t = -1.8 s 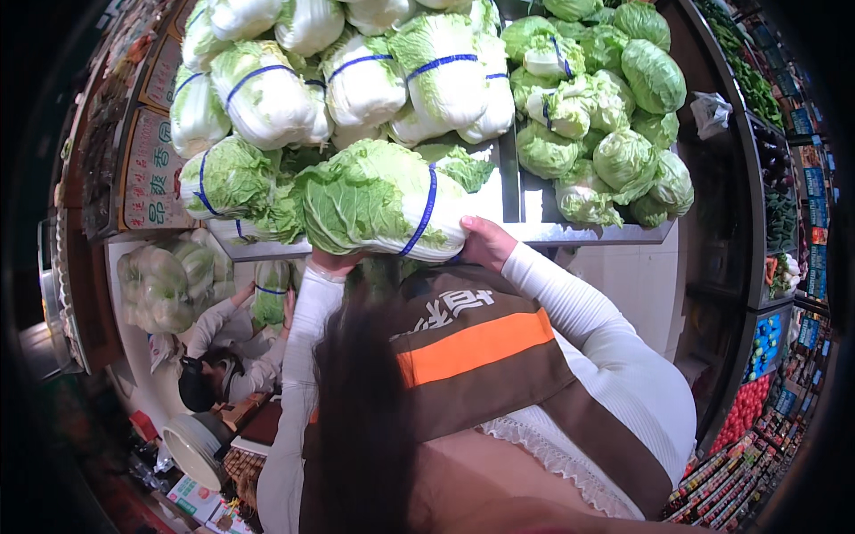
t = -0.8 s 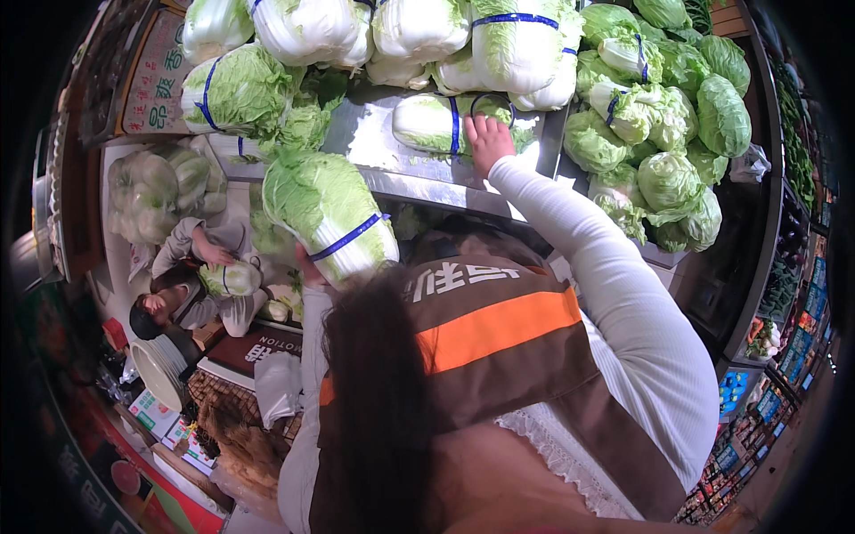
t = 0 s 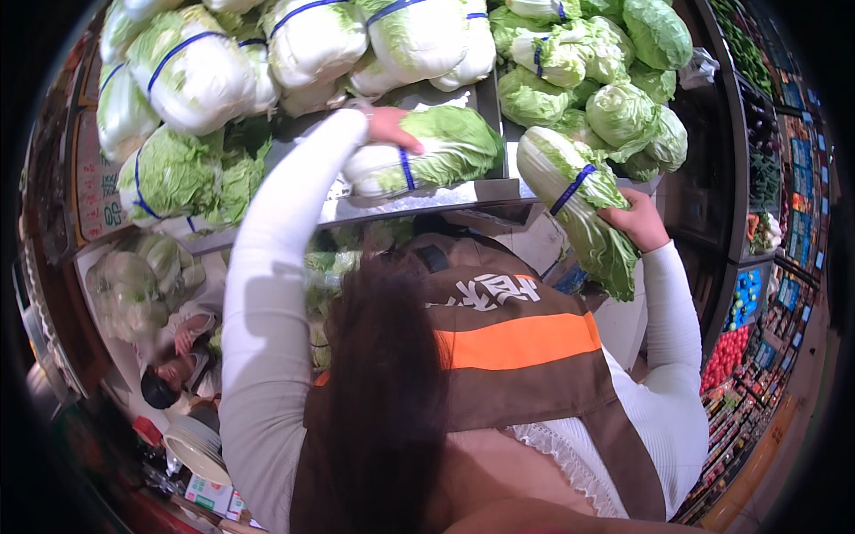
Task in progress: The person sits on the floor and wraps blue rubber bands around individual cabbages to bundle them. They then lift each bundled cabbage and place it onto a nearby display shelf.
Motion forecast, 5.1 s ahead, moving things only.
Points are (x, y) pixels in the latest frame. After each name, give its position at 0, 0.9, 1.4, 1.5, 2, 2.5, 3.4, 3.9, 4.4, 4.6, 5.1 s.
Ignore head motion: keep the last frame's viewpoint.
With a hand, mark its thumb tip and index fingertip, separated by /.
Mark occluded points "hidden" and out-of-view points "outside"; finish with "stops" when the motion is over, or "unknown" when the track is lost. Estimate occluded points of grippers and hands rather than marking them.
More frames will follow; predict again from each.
napa cabbage with blue band: (425, 150) (444, 165) (436, 160) stops
slim napa cabbage with blue band: (577, 200) (418, 112) (438, 103) stops
roll of blue tape: (439, 92) (469, 76) (564, 93) (582, 33) hidden hidden (588, 31) stops
leafy napa cabbage with blue band: (234, 346) (234, 346) (234, 346) (234, 346) (234, 346) (261, 323) (343, 148) (342, 151) (339, 154) (333, 154) (328, 148)
left hand: (419, 152)/(417, 129) (431, 161)/(421, 147) (425, 138)/(398, 101) (413, 142)/(396, 114) (286, 354)/(296, 340) (273, 437)/(265, 404) (297, 186)/(310, 112) (268, 194)/(294, 199) (290, 176)/(311, 163) (287, 174)/(312, 164) (278, 175)/(310, 144)
right hand: (601, 211)/(600, 201) (452, 124)/(444, 99) (561, 119)/(555, 86) (587, 67)/(579, 34) (390, 104)/(374, 90) (190, 356)/(206, 355) (361, 181)/(328, 191) (397, 86)/(391, 89) (333, 123)/(332, 131) (329, 117)/(332, 126) (312, 111)/(327, 98)

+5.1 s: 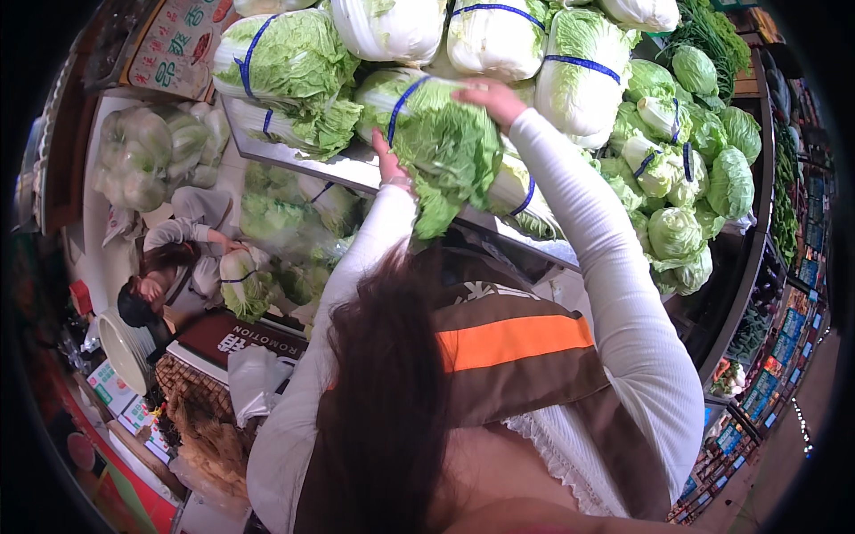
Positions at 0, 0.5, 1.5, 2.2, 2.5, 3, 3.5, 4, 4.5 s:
leafy napa cabbage with blue band: (427, 131) (429, 124) (439, 126) (432, 134) (431, 136) (423, 150) stops
large veined napa cabbage with blue band: (244, 280) (244, 280) (244, 280) (244, 280) (244, 280) (244, 280) (242, 344) (327, 261) (479, 196)
left hand: (376, 127)/(418, 118) (373, 121)/(401, 117) (497, 190)/(477, 194) (500, 161)/(495, 123) (376, 167)/(367, 155) (270, 342)/(288, 324) (212, 381)/(207, 341) (246, 320)/(249, 288) (414, 115)/(403, 91)
right hand: (451, 93)/(459, 89) (467, 99)/(477, 96) (511, 149)/(512, 134) (511, 178)/(525, 140) (467, 128)/(479, 97) (309, 203)/(313, 195) (235, 196)/(226, 218) (430, 142)/(379, 141) (570, 200)/(524, 187)

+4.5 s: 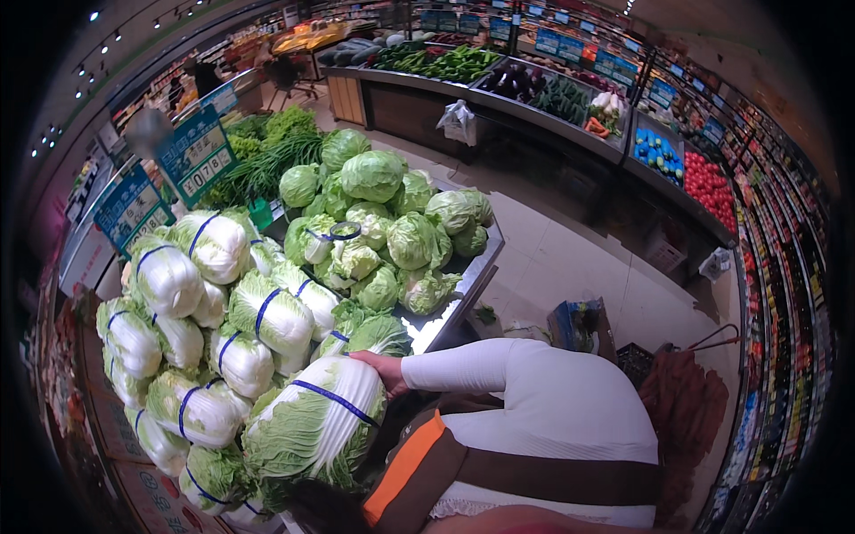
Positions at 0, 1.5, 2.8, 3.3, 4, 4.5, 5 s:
large veined napa cabbage with blue band: (318, 425) (234, 359) (250, 376) (250, 376) (250, 376) (250, 376) (255, 383)
pale napa cabbage with blue band: hidden outside outside outside (352, 337) (331, 341) (331, 341)
left hand: (259, 438)/(254, 434) (257, 372)/(217, 384) (270, 526)/outside outside (348, 309)/(321, 305) (328, 433)/(324, 436) (294, 430)/(301, 419)
right hand: (349, 355)/(340, 383) (264, 328)/(278, 325) (211, 415)/(187, 387) (300, 532)/(265, 510) (361, 359)/(351, 370) (344, 305)/(339, 305) (224, 326)/(229, 326)

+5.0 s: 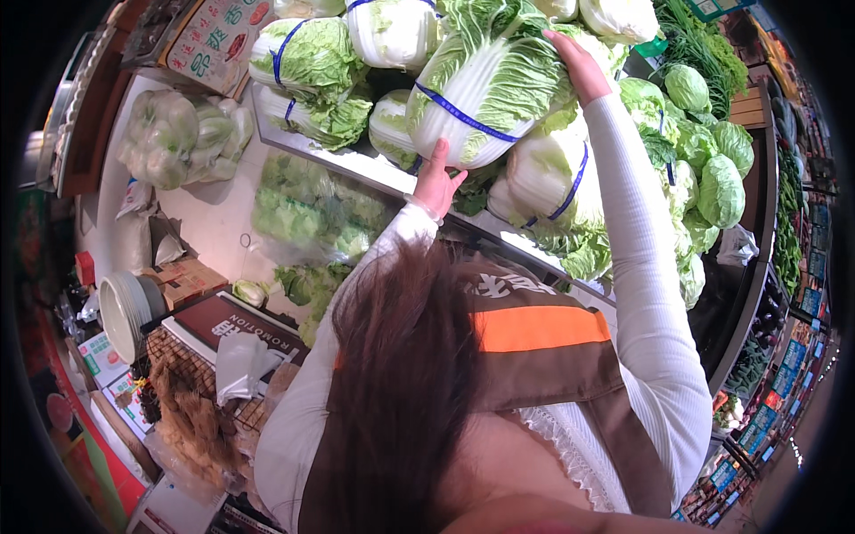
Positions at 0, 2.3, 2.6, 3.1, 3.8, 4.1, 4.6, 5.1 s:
large veined napa cabbage with blue band: (484, 83) (408, 133) (396, 154) (447, 100) (437, 96) (450, 95) (439, 102) (452, 105)
left hand: (433, 142)/(441, 137) (322, 138)/(359, 127) (301, 160)/(339, 137) (349, 102)/(389, 107) (383, 157)/(393, 145) (410, 146)/(399, 110) (413, 167)/(398, 120) (399, 175)/(373, 137)
right hand: (550, 30)/(539, 31) (478, 165)/(477, 154) (440, 202)/(457, 170) (515, 118)/(503, 122) (432, 145)/(442, 82) (441, 138)/(463, 72) (447, 142)/(467, 77) (421, 144)/(452, 82)

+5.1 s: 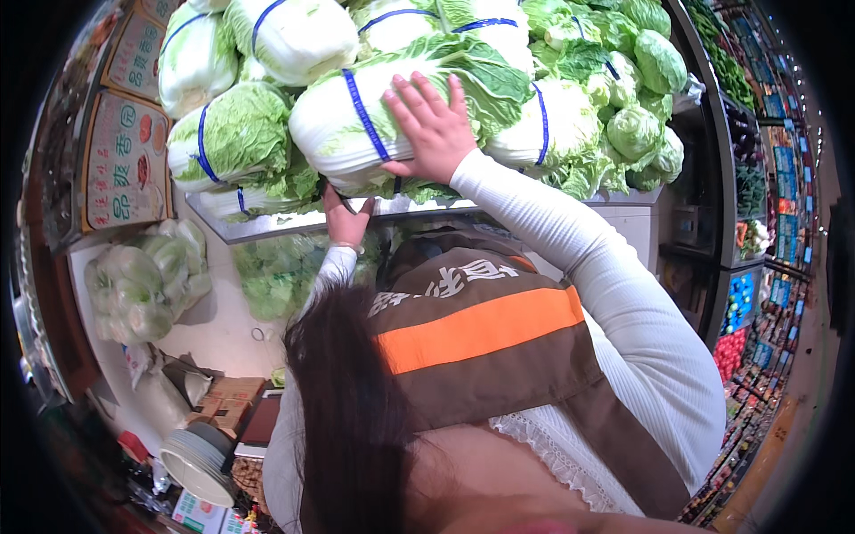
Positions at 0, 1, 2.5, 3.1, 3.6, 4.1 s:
left hand: (374, 201)/(329, 180) (366, 169)/(332, 156) (366, 171)/(323, 160) (402, 341)/(405, 337) (430, 348)/(433, 345) (389, 354)/(392, 352)
right hand: (389, 165)/(389, 92) (408, 153)/(376, 79) (348, 106)/(341, 62) (468, 230)/(464, 224) (506, 264)/(510, 254) (467, 287)/(465, 279)

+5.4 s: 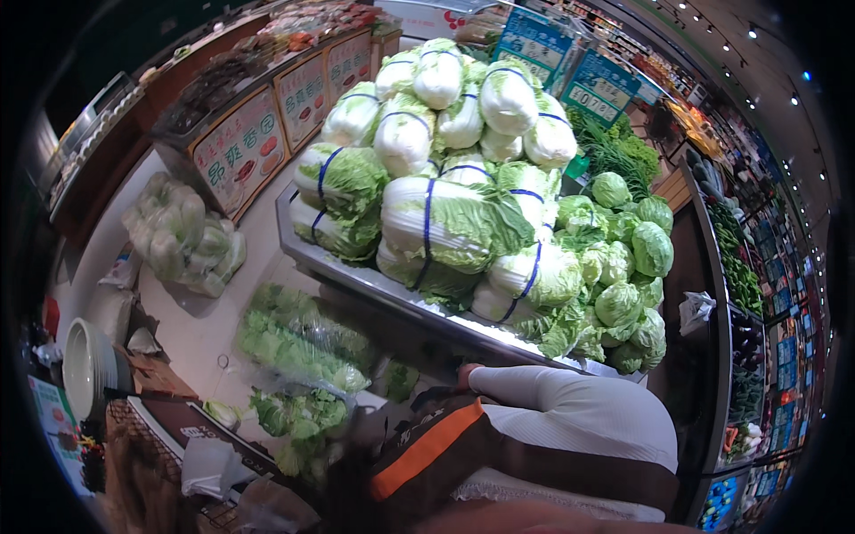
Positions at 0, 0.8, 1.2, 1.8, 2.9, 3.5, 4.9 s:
roll of blue tape: hidden hidden hidden hidden (323, 387) hidden (356, 343)
unbanded napa cabbage: hidden hidden hidden hidden (307, 439) (310, 438) (332, 361)
left hand: (365, 410)/(367, 410) (358, 419)/(359, 419) (397, 406)/(398, 407) (360, 422)/(360, 422) (297, 466)/(302, 467) (297, 449)/(307, 437) (327, 370)/(314, 380)
right hand: (451, 393)/(461, 381) (454, 423)/(457, 417) (441, 421)/(442, 419) (443, 428)/(443, 426) (328, 397)/(317, 387) (289, 429)/(299, 427) (351, 352)/(350, 340)

